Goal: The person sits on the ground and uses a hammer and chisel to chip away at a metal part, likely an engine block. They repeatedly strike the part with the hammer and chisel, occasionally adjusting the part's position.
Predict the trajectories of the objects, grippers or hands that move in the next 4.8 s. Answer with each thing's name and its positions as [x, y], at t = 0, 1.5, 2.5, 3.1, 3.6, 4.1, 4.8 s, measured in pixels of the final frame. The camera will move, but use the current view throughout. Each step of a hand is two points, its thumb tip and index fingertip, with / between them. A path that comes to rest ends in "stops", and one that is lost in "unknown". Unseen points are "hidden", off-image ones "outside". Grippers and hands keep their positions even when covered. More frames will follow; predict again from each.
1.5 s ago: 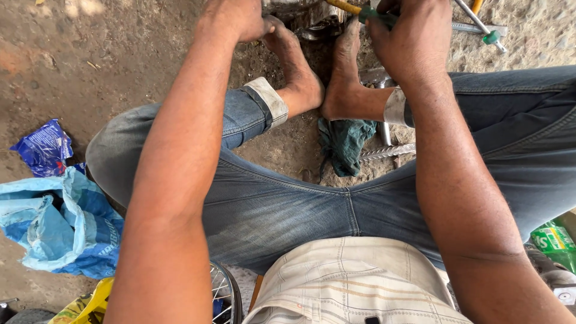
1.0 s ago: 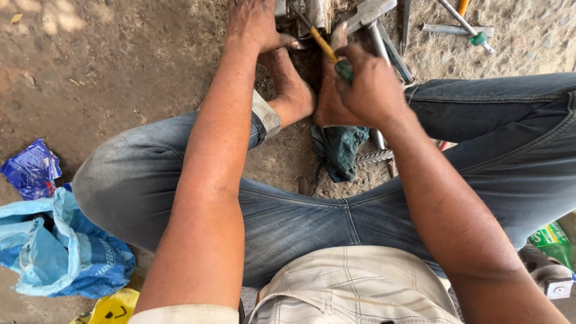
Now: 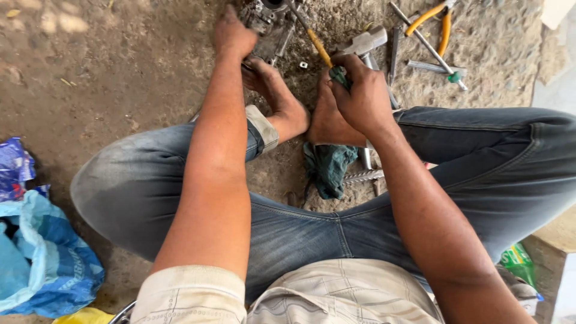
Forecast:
yellow and green screwdriver: [317, 43] [310, 61] [315, 67] [315, 60] [320, 62] [326, 76] [321, 79]
grey metal engine casing: [268, 16] [289, 15] stops
left hand: [258, 32]/[230, 6] [311, 49]/[281, 36] [311, 42]/[302, 56] [308, 36]/[301, 46] [308, 39]/[301, 51] [315, 48]/[309, 61] [304, 53]/[298, 62]
right hand: [332, 79]/[337, 57] [315, 89]/[319, 74] [317, 84]/[319, 52] [318, 82]/[324, 57] [321, 85]/[323, 68] [322, 91]/[323, 72] [317, 95]/[321, 67]

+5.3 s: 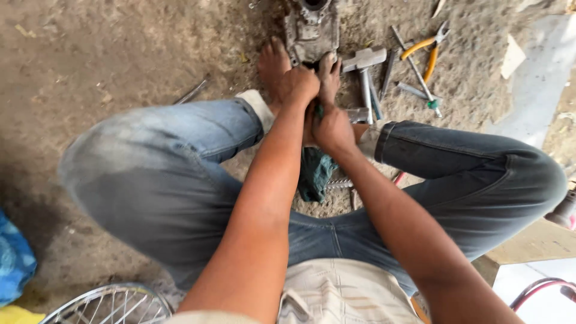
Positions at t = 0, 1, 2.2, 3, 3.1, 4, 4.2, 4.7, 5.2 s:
yellow and green screwdriver: [316, 97] [317, 83] [319, 75] [320, 68] [321, 75] [318, 78] [317, 77] [324, 82] [327, 79]
left hand: [306, 57]/[293, 53] [320, 59]/[309, 69] [315, 53]/[297, 60] [311, 39]/[296, 35] [313, 42]/[299, 40] [318, 52]/[299, 55] [321, 53]/[302, 55] [329, 64]/[314, 72] [334, 64]/[321, 73]
right hand: [314, 102]/[319, 89] [321, 102]/[325, 85] [320, 96]/[324, 80] [325, 94]/[327, 79] [324, 95]/[327, 81] [320, 96]/[328, 72] [321, 102]/[327, 82] [324, 104]/[331, 89] [328, 98]/[330, 86]

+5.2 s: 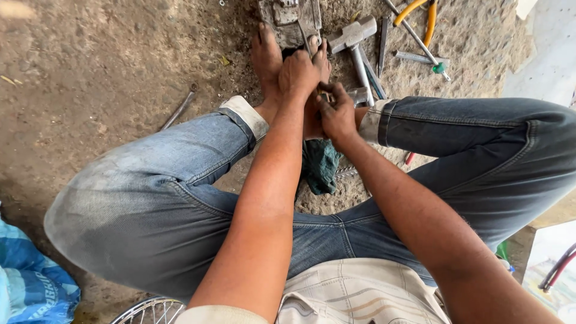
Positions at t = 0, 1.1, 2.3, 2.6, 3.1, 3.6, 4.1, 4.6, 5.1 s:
yellow and green screwdriver: [315, 70] [322, 64] [324, 66] [327, 67] [328, 62] [329, 60] [329, 63] [327, 58] [328, 66]
left hand: [320, 51]/[309, 63] [324, 52]/[308, 58] [329, 39]/[317, 51] [328, 43]/[327, 59] [328, 39]/[323, 53] [330, 44]/[323, 58] [332, 48]/[326, 61] [329, 44]/[324, 64] [322, 58]/[321, 71]
right hand: [317, 91]/[318, 78] [323, 91]/[326, 73] [323, 90]/[328, 70] [327, 87]/[330, 64] [330, 87]/[332, 69] [331, 90]/[333, 70] [334, 88]/[334, 72] [334, 85]/[334, 70] [322, 102]/[336, 88]

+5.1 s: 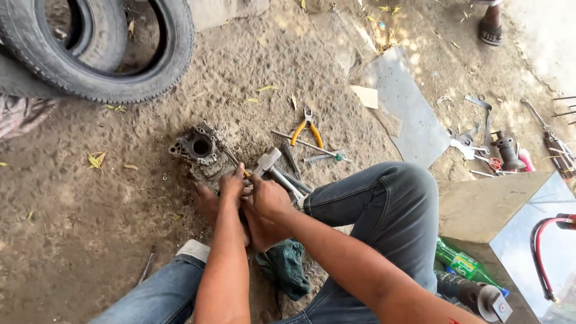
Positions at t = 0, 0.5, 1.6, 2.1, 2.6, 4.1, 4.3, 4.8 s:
yellow and green screwdriver: [246, 173] hidden [241, 179] [236, 179] [243, 170] [251, 159] stops
left hand: [242, 168]/[248, 177] [247, 164]/[245, 168] [236, 170]/[212, 174] [228, 172]/[184, 171] [235, 164]/[245, 175] [241, 158]/[236, 168] stops
right hand: [247, 200]/[254, 185] [244, 205]/[254, 199] [247, 203]/[251, 187] [247, 194]/[240, 184] [257, 180]/[250, 173] [256, 162]/[276, 162] stops

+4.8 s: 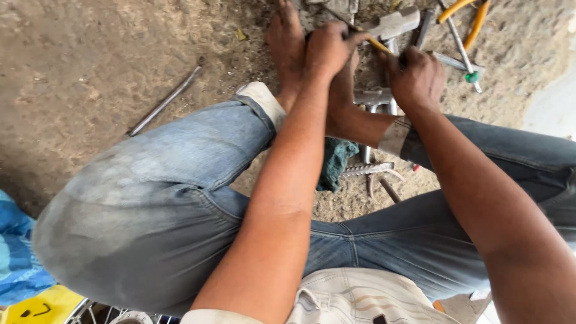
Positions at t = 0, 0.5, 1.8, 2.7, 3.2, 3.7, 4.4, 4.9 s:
yellow and green screwdriver: [375, 42] [375, 43] [368, 44] [359, 40] [353, 41] [347, 58] [341, 59] [343, 63]
left hand: [365, 34]/[347, 40] [365, 34]/[341, 41] [358, 34]/[342, 43] [355, 28]/[344, 37] [349, 21]/[338, 21] [342, 13]/[321, 9] outside [348, 14]/[326, 7]
right hand: [383, 54]/[399, 66] [383, 55]/[400, 69] [374, 55]/[391, 78] [371, 55]/[383, 65] [361, 58]/[372, 79] [342, 80]/[344, 52] stops

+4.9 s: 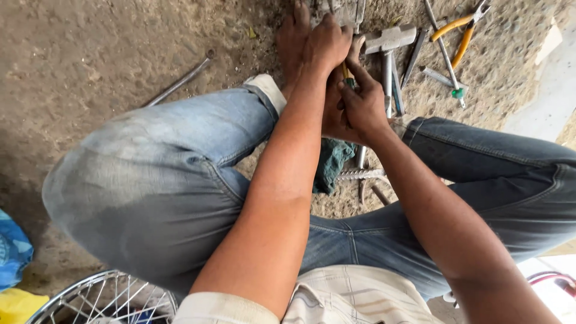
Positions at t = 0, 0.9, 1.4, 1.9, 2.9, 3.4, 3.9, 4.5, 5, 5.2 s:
yellow and green screwdriver: [344, 67] [330, 71] [333, 71] [333, 71] [339, 61] [341, 52] [337, 53] [345, 49] [347, 49] [345, 54]
left hand: [350, 22]/[329, 14] [339, 34]/[324, 16] [339, 34]/[330, 11] [338, 38]/[327, 14] [351, 20]/[333, 10] [346, 10]/[333, 13] [344, 11]/[327, 20] [340, 11]/[331, 27] [341, 11]/[334, 25] [339, 17]/[331, 28]
right hand: [341, 84]/[350, 57] [324, 86]/[328, 76] [326, 85]/[327, 75] [329, 83]/[323, 85] [336, 72]/[334, 79] [344, 59]/[344, 65] [338, 62]/[340, 64] [349, 63]/[352, 69] stops

